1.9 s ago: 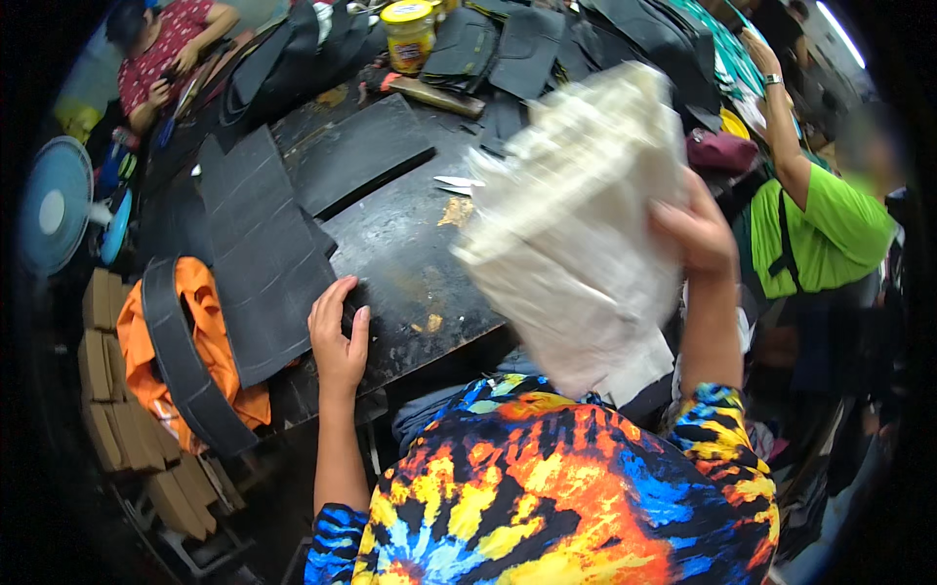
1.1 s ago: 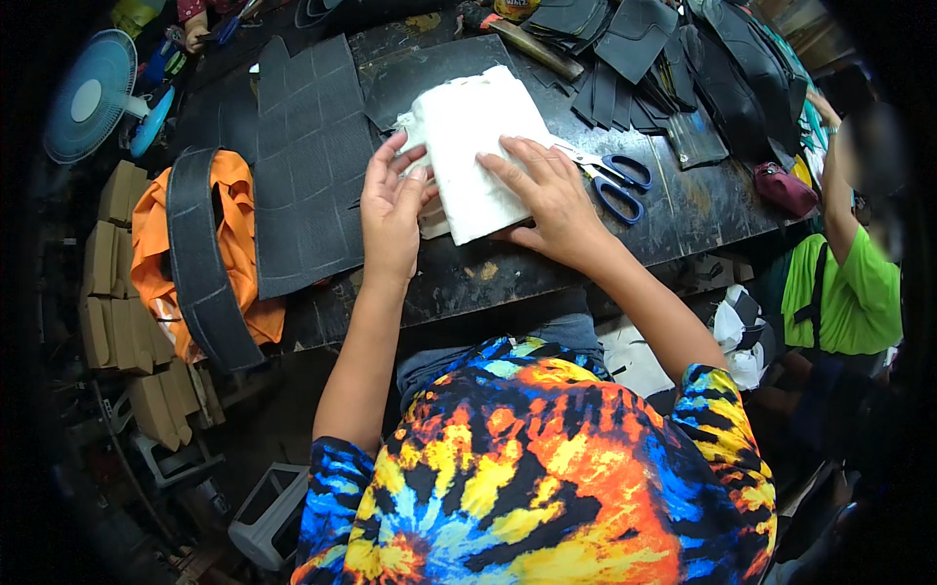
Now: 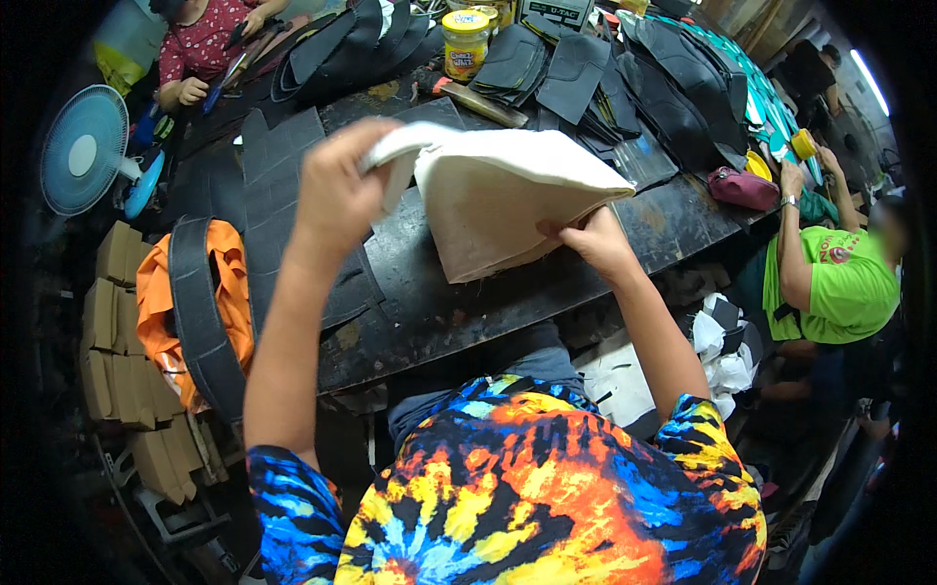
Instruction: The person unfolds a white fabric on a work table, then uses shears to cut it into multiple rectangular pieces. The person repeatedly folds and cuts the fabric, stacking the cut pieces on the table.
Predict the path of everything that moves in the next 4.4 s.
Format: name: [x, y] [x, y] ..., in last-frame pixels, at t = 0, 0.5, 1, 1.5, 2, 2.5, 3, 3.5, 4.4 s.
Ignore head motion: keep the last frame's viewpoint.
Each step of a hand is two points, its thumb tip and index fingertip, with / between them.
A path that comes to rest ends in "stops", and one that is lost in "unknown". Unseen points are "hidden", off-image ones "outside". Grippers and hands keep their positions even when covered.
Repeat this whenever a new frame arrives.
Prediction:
large white fabric: [505, 190] [452, 91] [500, 200] [496, 202] [497, 203] [549, 179] [486, 208] [515, 194] [563, 170]
left hand: [382, 162]/[400, 129] [220, 112]/[226, 94] [307, 252]/[278, 224] [342, 225]/[339, 200] [351, 218]/[342, 211] [378, 58]/[413, 32] [310, 312]/[291, 293] [317, 288]/[292, 270] [317, 285]/[268, 257]
right hand: [543, 227]/[548, 195] [620, 47]/[610, 34] [674, 159]/[682, 141] [576, 150]/[568, 131] [542, 221]/[537, 172] [695, 91]/[708, 65] [622, 194]/[617, 171] [581, 243]/[589, 212] [717, 56]/[703, 40]

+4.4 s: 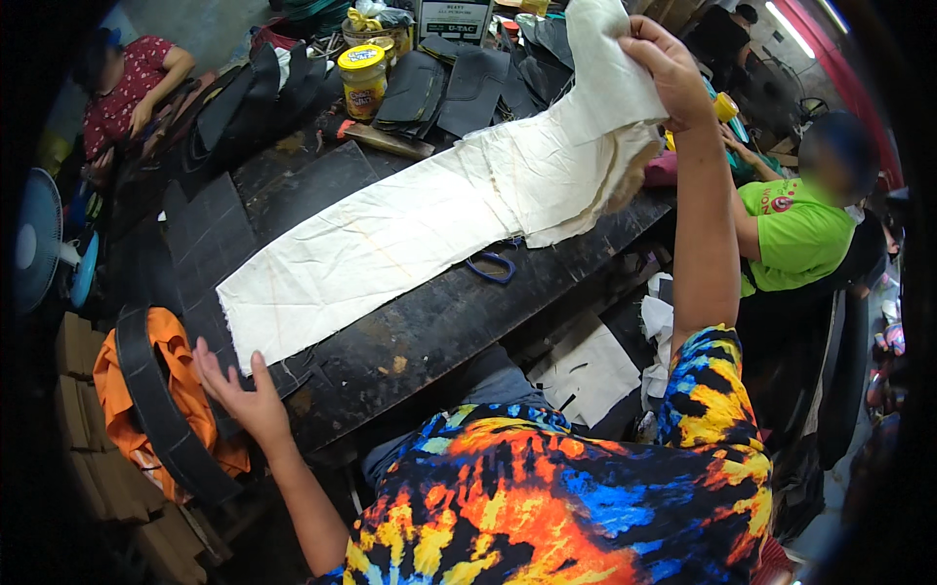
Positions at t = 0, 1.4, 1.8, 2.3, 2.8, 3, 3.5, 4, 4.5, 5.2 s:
large white fabric: [468, 197] [392, 245] [400, 205] [417, 253] [396, 269] [417, 256] [431, 231] [410, 246] [427, 245] [391, 259]
blue-handled shears: [490, 265] hidden hidden hidden hidden hidden hidden hidden [546, 264] [549, 362]
left hand: [255, 358]/[203, 340] [217, 280]/[211, 267] [249, 305]/[216, 284] [270, 322]/[258, 300] [306, 384]/[267, 359] [362, 386]/[340, 351] [252, 304]/[254, 267] [333, 368]/[306, 334] [325, 357]/[313, 329] [357, 337]/[342, 307]
right hand: [618, 45]/[601, 31] [509, 211]/[477, 191] [619, 45]/[605, 33] [567, 124]/[575, 116] [543, 255]/[531, 237] [536, 252]/[532, 227] [543, 233]/[541, 203] [510, 274]/[517, 224] [560, 275]/[556, 240] [561, 413]/[561, 395]

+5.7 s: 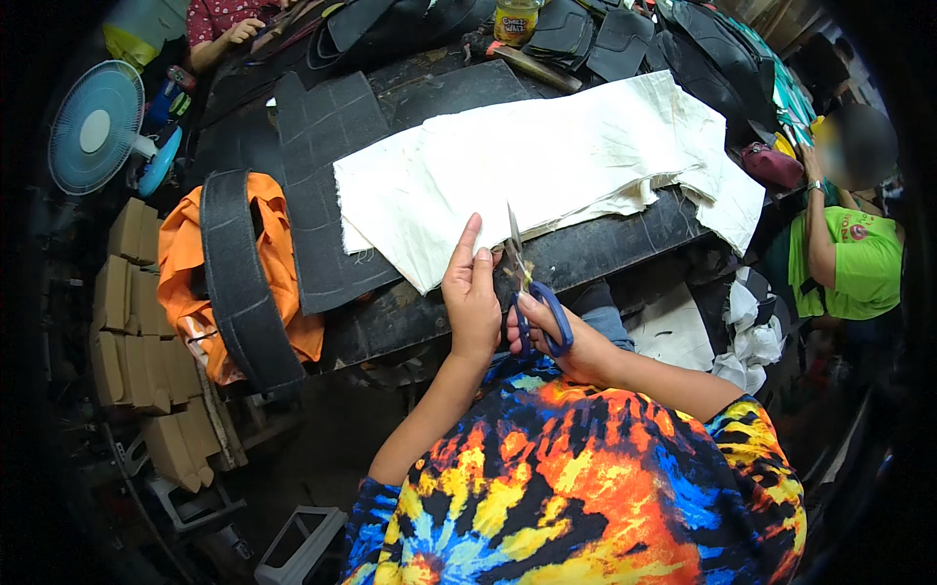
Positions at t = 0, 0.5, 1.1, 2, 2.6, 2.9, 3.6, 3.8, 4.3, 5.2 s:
large white fabric: [542, 168] [548, 163] [544, 154] [564, 140] [618, 127] stops
blue-handled shears: [527, 287] [522, 292] [520, 266] [512, 199] [594, 204] [574, 272] [576, 286] [579, 283] [584, 284] [590, 283]
cut white fabric piece: hidden hidden hidden hidden [490, 84] [481, 166] [468, 146] [473, 144] [481, 143] [483, 144]
left hand: [483, 246]/[474, 215] [477, 244]/[470, 213] [461, 259]/[471, 226] [474, 287]/[481, 244] [416, 165]/[392, 177] [437, 209]/[408, 184] [509, 194]/[509, 174] [512, 194]/[513, 174] [520, 197]/[518, 177] [525, 199]/[519, 176]
right hand: [522, 294]/[508, 319] [503, 320]/[508, 335] [504, 285]/[504, 305] [500, 211]/[499, 232] [577, 235]/[571, 244] [573, 294]/[569, 310] [592, 330]/[568, 333] [592, 326]/[571, 328] [597, 326]/[575, 327] [607, 320]/[578, 327]

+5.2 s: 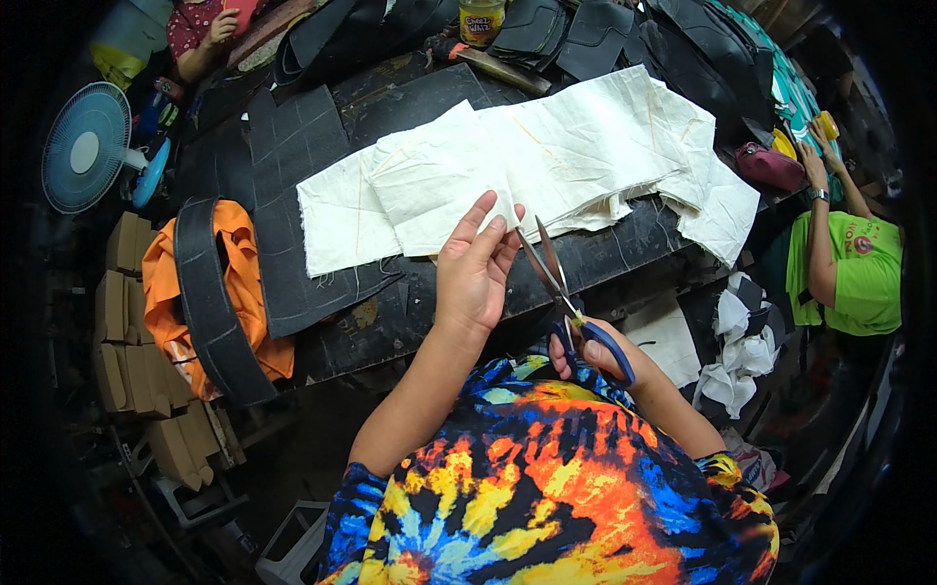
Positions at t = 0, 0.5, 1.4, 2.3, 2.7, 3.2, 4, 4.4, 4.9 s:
large white fabric: [578, 158] [578, 158] [578, 158] [578, 158] [533, 159] [495, 171] [465, 179] [477, 174] [476, 171]
blue-handled shears: [567, 307] [550, 297] [541, 248] [582, 232] [591, 246] [563, 265] [541, 286] [524, 275] [512, 268]
cut white fabric piece: [439, 178] [447, 185] [470, 210] [320, 203] [300, 221] stops
left hand: [499, 221]/[495, 197] [518, 236]/[491, 203] [491, 257]/[458, 214] [308, 245]/[285, 195] [469, 239]/[442, 229] [336, 248]/[296, 240] [455, 260]/[449, 227] [454, 226]/[442, 205] [462, 231]/[414, 195]
right hand: [583, 346]/[557, 350] [543, 322]/[537, 340] [528, 256]/[515, 267] [587, 245]/[574, 272] [594, 259]/[579, 284] [565, 279]/[557, 307] [531, 315]/[552, 322] [515, 298]/[526, 312] [502, 302]/[522, 309]

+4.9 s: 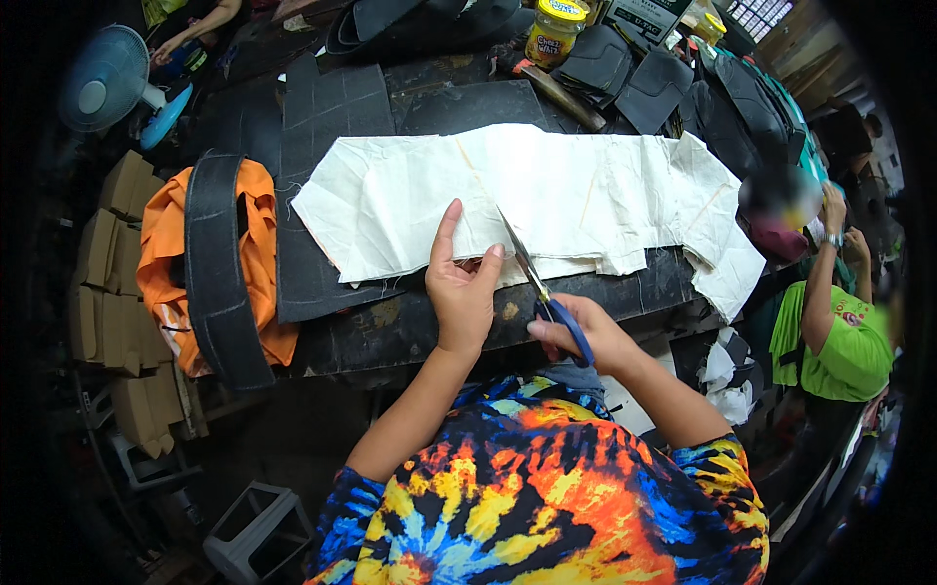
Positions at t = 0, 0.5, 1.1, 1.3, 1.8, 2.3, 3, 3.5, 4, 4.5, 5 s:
large white fabric: [545, 197] [552, 199] [561, 197] [596, 195] [607, 198] stops
blue-handled shears: [542, 292] [534, 260] [528, 235] [528, 208] [588, 269] [583, 302] [574, 277] [564, 278] [589, 237] [609, 216] [641, 251]
cut white fabric piece: hidden hidden hidden hidden [454, 146] [493, 203] [491, 230] [503, 245] [505, 237] [524, 264] [349, 184]
left hand: [501, 248]/[458, 202] [511, 262]/[470, 209] [506, 275]/[472, 219] [511, 282]/[462, 218] [423, 198]/[395, 150] [449, 241]/[435, 204] [471, 269]/[453, 223] [481, 290]/[470, 240] [496, 280]/[474, 228] [476, 279]/[478, 204] [330, 217]/[291, 170]
right hand: [529, 324]/[543, 333] [520, 292]/[527, 301] [516, 268]/[521, 278] [514, 235]/[521, 251] [606, 308]/[565, 315] [613, 322]/[561, 347] [605, 288]/[556, 323] [559, 289]/[551, 308] [559, 266]/[553, 254] [588, 272]/[574, 228] [645, 268]/[617, 281]

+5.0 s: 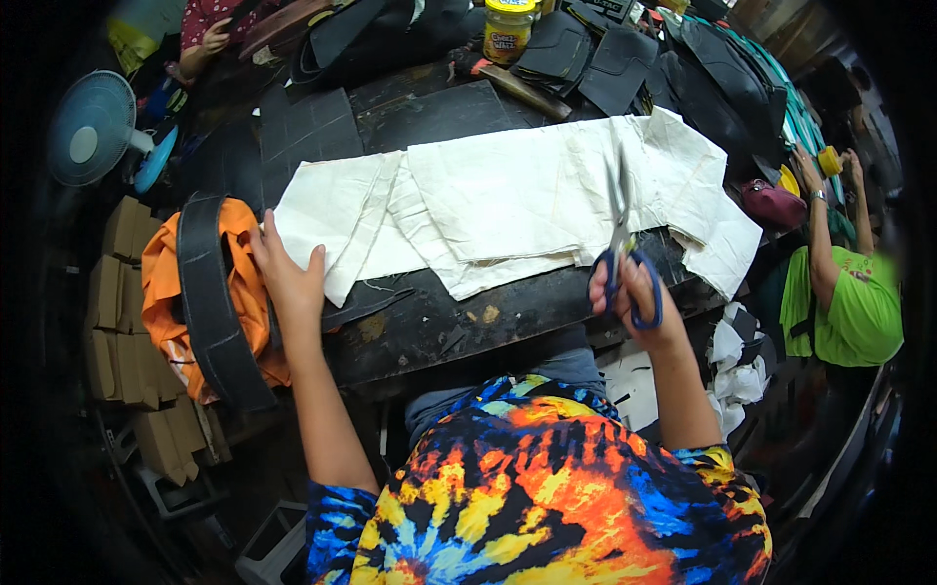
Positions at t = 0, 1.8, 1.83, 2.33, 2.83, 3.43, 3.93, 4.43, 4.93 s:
blue-handled shears: [621, 243] [541, 305] [542, 304] [537, 293] [532, 285] [547, 261] [553, 231] [628, 232] [575, 315]
cut white fabric piece: hidden [418, 200] [418, 200] [415, 202] [442, 215] [470, 237] [484, 251] [499, 270] [461, 208]
left hand: [315, 247]/[273, 208] [461, 254]/[459, 247] [461, 254]/[459, 247] [470, 262]/[471, 255] [492, 284]/[494, 275] [506, 307]/[506, 301] [523, 326]/[524, 320] [469, 246]/[453, 211] [453, 225]/[442, 206]
right hand: [625, 260]/[600, 276] [571, 308]/[537, 357] [571, 307]/[537, 357] [567, 290]/[528, 344] [534, 311]/[521, 326] [543, 278]/[535, 290] [552, 242]/[544, 257] [627, 249]/[608, 268] [582, 353]/[570, 358]

